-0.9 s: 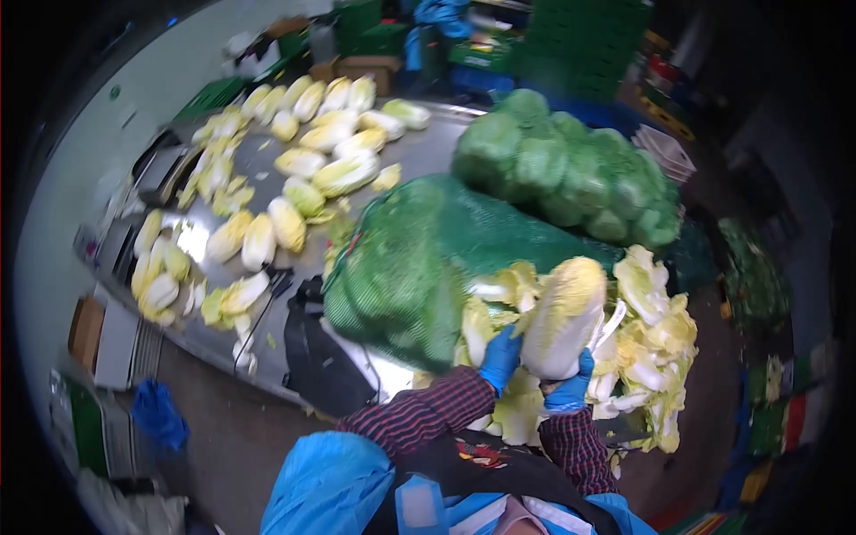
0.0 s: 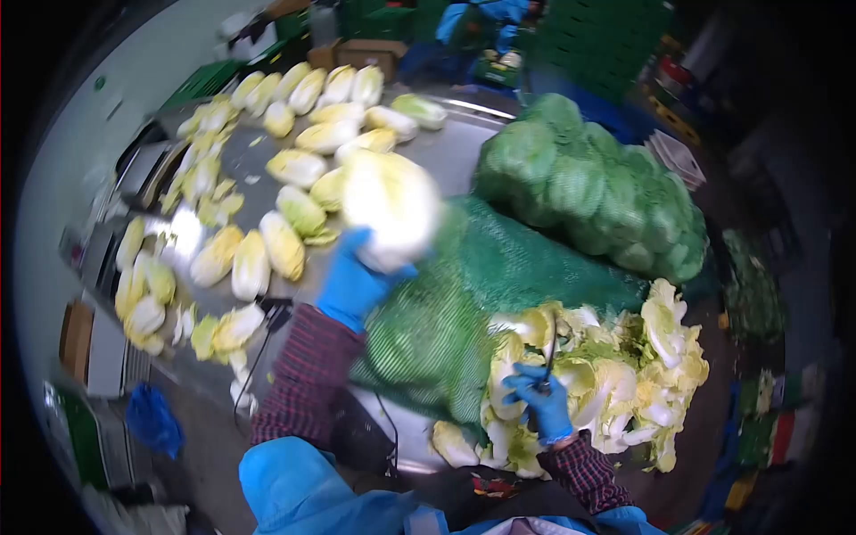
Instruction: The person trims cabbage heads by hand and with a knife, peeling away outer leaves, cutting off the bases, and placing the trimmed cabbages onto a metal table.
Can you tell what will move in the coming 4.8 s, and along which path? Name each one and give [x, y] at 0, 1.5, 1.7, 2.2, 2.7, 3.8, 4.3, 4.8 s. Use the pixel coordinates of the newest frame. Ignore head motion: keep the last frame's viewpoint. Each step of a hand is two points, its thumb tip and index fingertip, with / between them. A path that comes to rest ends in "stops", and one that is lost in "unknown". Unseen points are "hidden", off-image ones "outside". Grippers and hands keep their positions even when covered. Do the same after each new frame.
trimmed pale yellow cabbage: [388, 207] [254, 154] stops
cabbage with green outer leaves: hidden [462, 356] [462, 356] [454, 358] [484, 418] [653, 378] [607, 378] [600, 366]
knife: [550, 354] hidden hidden hidden [586, 383] [663, 385] [662, 389] [644, 358]
pile of loose cabbage leaves: [609, 381] [665, 374] [676, 362] [713, 404] stops
left hand: [360, 225]/[391, 211] [670, 391]/[666, 356] [672, 383]/[678, 345] [470, 333]/[463, 296] [540, 413]/[524, 380] [625, 414]/[661, 337] [592, 424]/[641, 400] [498, 390]/[509, 376]
right hand: [520, 386]/[518, 368] [651, 404]/[645, 400] [668, 376]/[666, 371] [626, 375]/[630, 356] [568, 412]/[567, 393] [622, 418]/[653, 372] [634, 406]/[650, 382] [617, 370]/[624, 343]

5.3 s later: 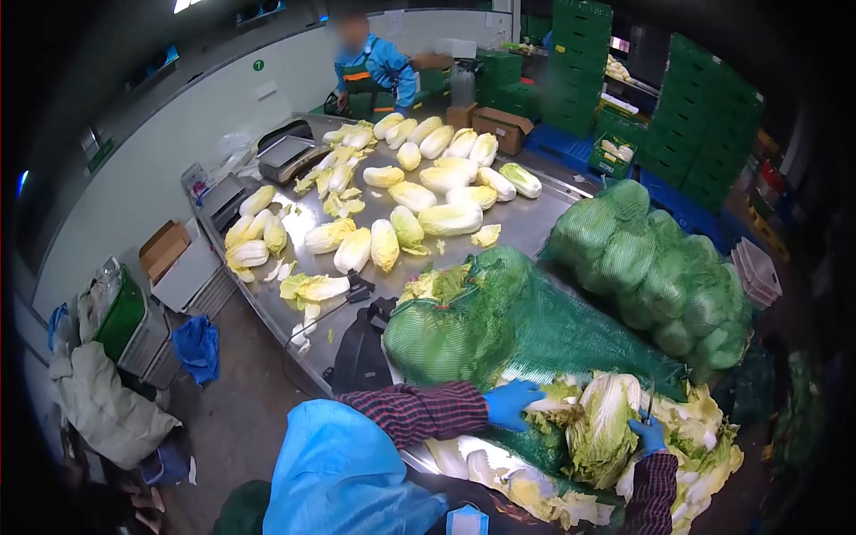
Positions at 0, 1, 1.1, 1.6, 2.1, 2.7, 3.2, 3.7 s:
cabbage with green outer leaves: [605, 428] [607, 427] [614, 422] [598, 449] [572, 483] [564, 483] stops
knife: [649, 404] [656, 416] [672, 412] [636, 462] [596, 505] [596, 483] [591, 490] [583, 498]
green and white outer leaf: [555, 401] [583, 382] stops
left hand: [523, 426]/[541, 394] [608, 427]/[604, 384] [611, 429]/[603, 376] [584, 455]/[614, 395] [560, 487]/[607, 452] [555, 493]/[592, 449] stops
right hand: [629, 423]/[637, 408] [629, 432]/[641, 417] [644, 432]/[655, 420] [612, 486]/[610, 480] [584, 507]/[594, 497] [582, 498]/[586, 498] [579, 508]/[583, 506] [574, 516]/[577, 513]

